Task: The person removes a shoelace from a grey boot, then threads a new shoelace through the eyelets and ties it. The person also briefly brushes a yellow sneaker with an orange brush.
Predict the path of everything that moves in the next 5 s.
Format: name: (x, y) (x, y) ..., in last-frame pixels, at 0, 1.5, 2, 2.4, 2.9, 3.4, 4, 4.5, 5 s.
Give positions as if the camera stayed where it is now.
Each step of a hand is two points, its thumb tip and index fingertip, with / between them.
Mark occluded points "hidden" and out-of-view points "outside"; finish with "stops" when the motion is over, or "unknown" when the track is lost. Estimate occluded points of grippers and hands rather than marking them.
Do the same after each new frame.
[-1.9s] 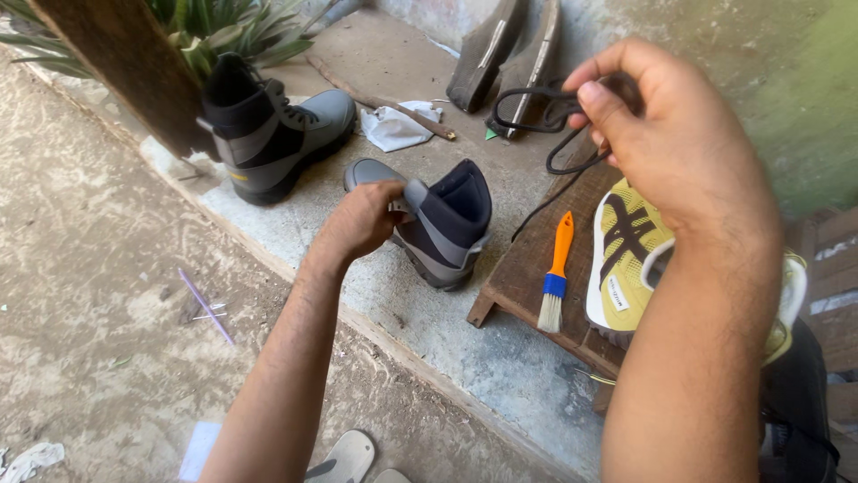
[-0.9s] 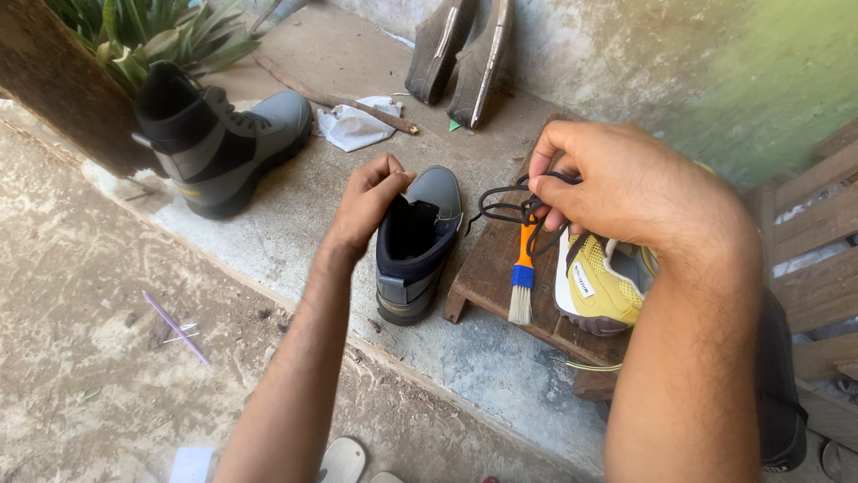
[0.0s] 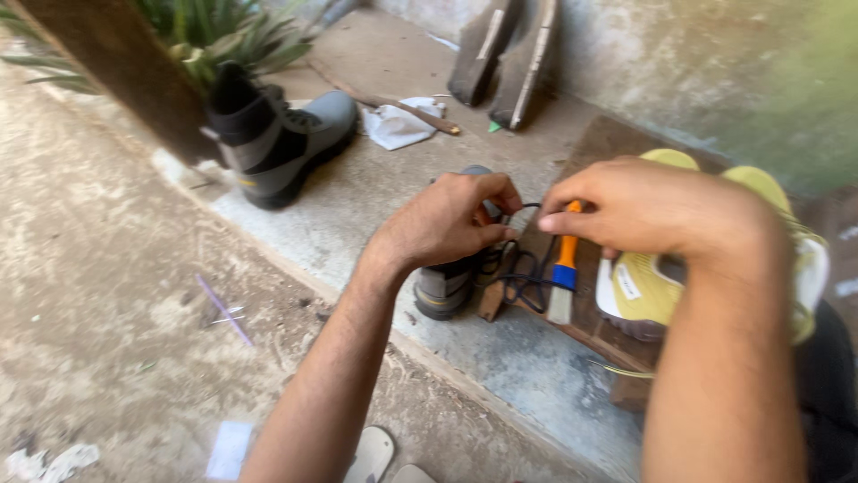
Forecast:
grey and black boot: (275, 137) (281, 125) (244, 171) (320, 241) (335, 260) (323, 261) (329, 259) stops
black shoelace: (523, 268) (516, 250) stops
black shoelace: (295, 115) (286, 125) (269, 178) (307, 227) (334, 238) (322, 237) (328, 231) (339, 241) (333, 239)
left hand: (504, 233)/(507, 209) (265, 151)/(257, 141) (193, 170)/(183, 148) (263, 189)/(259, 173) (316, 206)/(316, 192) (303, 194)/(309, 183) (309, 200)/(309, 196) (344, 212)/(339, 196) (356, 212)/(346, 195)
right hand: (550, 233)/(551, 231) (392, 252)/(427, 236) (340, 183)/(357, 158) (333, 209)/(339, 191) (365, 192)/(369, 168) (355, 188)/(357, 175) (367, 155)/(365, 151) (386, 180)/(379, 157) (360, 199)/(363, 187)

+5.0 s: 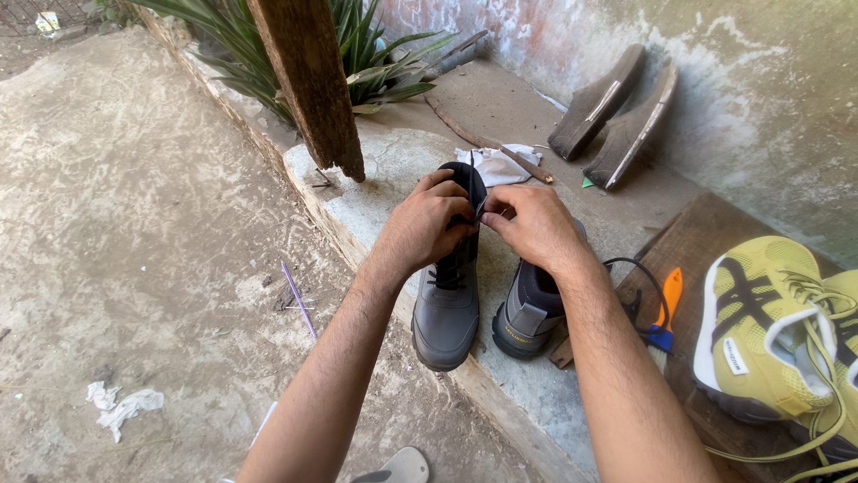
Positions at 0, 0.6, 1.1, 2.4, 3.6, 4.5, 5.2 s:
left hand: (472, 233)/(466, 217) (471, 235)/(464, 206) (449, 226)/(461, 204) (419, 200)/(423, 201) (433, 217)/(430, 210) (460, 223)/(460, 203) (458, 230)/(466, 205)
right hand: (484, 222)/(488, 212) (473, 229)/(479, 237) (483, 231)/(479, 233) (477, 197)/(469, 191) (485, 199)/(474, 193) (484, 230)/(495, 209) (485, 222)/(486, 221)

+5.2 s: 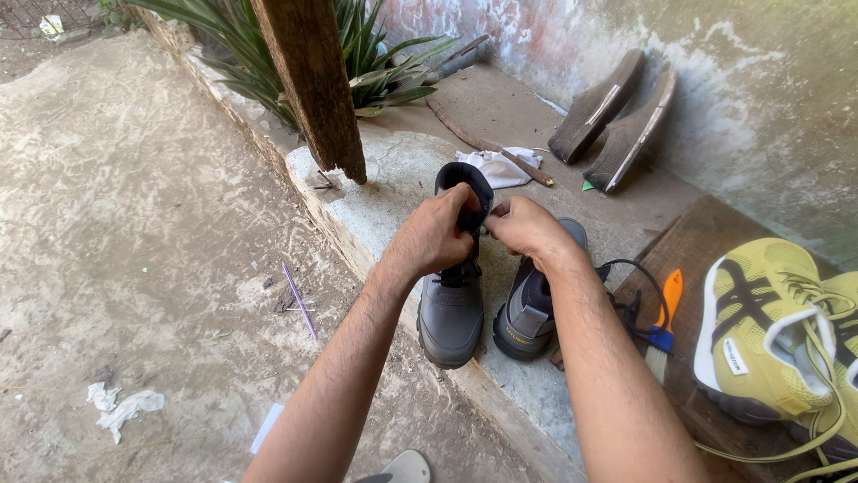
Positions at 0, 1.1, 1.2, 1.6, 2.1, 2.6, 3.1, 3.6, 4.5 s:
left hand: (459, 233)/(468, 208) (449, 224)/(428, 203) (449, 229)/(430, 218) (449, 225)/(440, 221) (451, 233)/(448, 235) (451, 202)/(452, 222) (452, 223)/(465, 240) (470, 247)/(471, 229) (469, 247)/(466, 235)
right hand: (486, 225)/(487, 224) (483, 280)/(474, 276) (480, 239)/(472, 237) (458, 202)/(464, 197) (465, 203)/(471, 203) (470, 202)/(476, 203) (478, 199)/(480, 200) (484, 215)/(484, 202) (486, 231)/(489, 215)

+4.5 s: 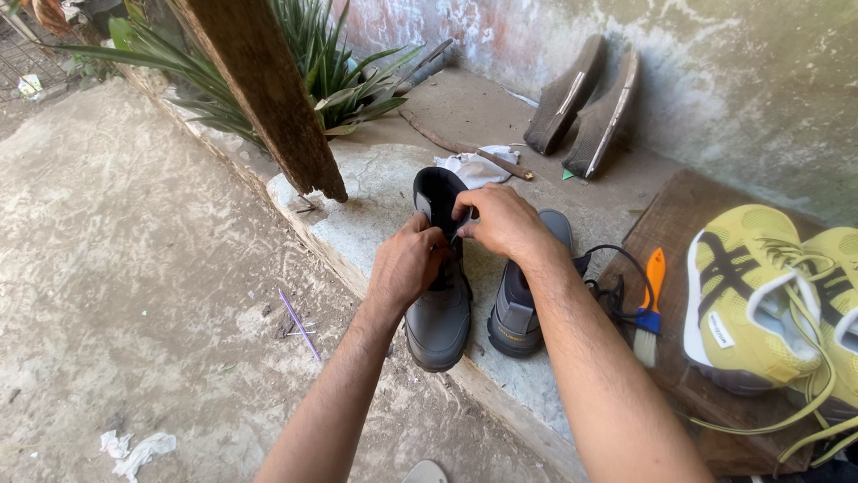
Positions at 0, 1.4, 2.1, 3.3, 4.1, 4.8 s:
grey and black boot: (441, 274) (449, 254) stops
black shoelace: (445, 271) (456, 246) (445, 270) (455, 273) (449, 262) (449, 255)
left hand: (445, 253)/(441, 241) (467, 287)/(455, 297) (440, 249)/(428, 252) (442, 236)/(433, 242) (423, 207)/(433, 226) (416, 210)/(433, 218)
right hand: (458, 235)/(460, 219) (465, 216)/(477, 211) (482, 268)/(460, 236) (463, 246)/(473, 239) (458, 217)/(465, 219) (469, 206)/(471, 192)

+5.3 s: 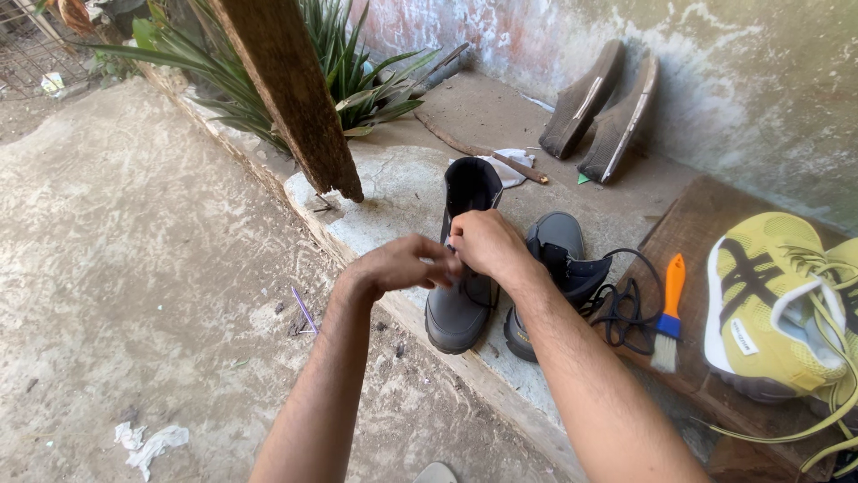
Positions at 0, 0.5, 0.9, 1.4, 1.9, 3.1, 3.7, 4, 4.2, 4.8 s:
grey and black boot: (465, 266) (449, 268) (455, 261) (455, 259) (461, 259) (461, 255) (448, 262) (458, 261) stops
black shoelace: (466, 282) (462, 277) (457, 263) (465, 272) (473, 269) (470, 254) (426, 267) (418, 261) (449, 266) (448, 265)
left hand: (452, 258)/(456, 262) (441, 237)/(444, 222) (415, 245)/(431, 227) (433, 241)/(436, 232) (461, 251)/(452, 234) (474, 255)/(456, 232) (434, 255)/(441, 233) (413, 261)/(428, 247) (406, 240)/(411, 229) (454, 242)/(448, 244)
right hand: (458, 241)/(463, 245) (465, 248)/(448, 242) (491, 240)/(483, 235) (482, 231)/(481, 227) (481, 248)/(473, 238) (467, 237)/(473, 222) (459, 227)/(456, 223) (459, 246)/(466, 230) (478, 240)/(465, 228) (483, 238)/(471, 220)

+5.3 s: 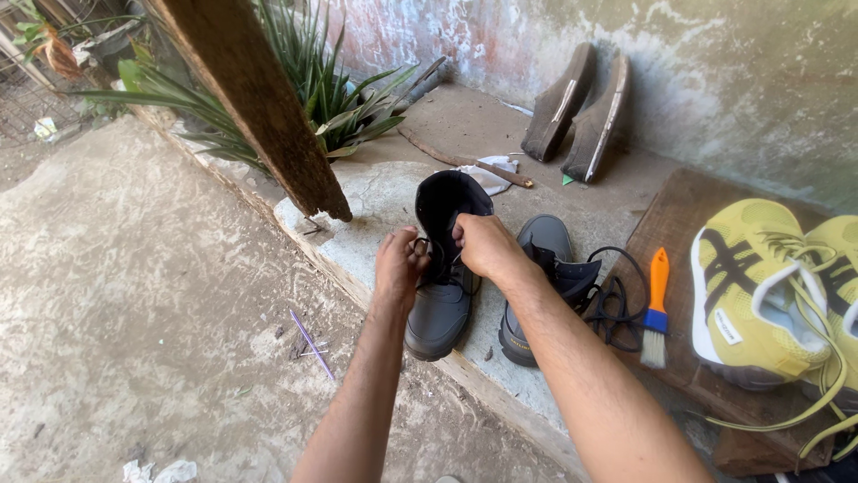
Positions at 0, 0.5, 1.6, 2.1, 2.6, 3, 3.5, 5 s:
grey and black boot: (444, 268) (449, 266) (449, 268) (450, 267) (452, 269) (463, 274) (449, 274) (444, 277)
black shoelace: (429, 260) (425, 253) (448, 274) (460, 273) (461, 282) (459, 287) (436, 287) (430, 297)
left hand: (418, 234)/(418, 236) (384, 202)/(388, 230) (396, 290)/(427, 257) (455, 277)/(454, 269) (458, 266)/(445, 264) (456, 278)/(444, 284) (440, 240)/(445, 255) (435, 263)/(427, 266)
right hand: (472, 246)/(459, 237) (470, 238)/(464, 235) (459, 240)/(453, 243) (472, 252)/(459, 249) (465, 246)/(458, 246) (468, 246)/(461, 244) (463, 245)/(454, 246) (428, 250)/(446, 243)

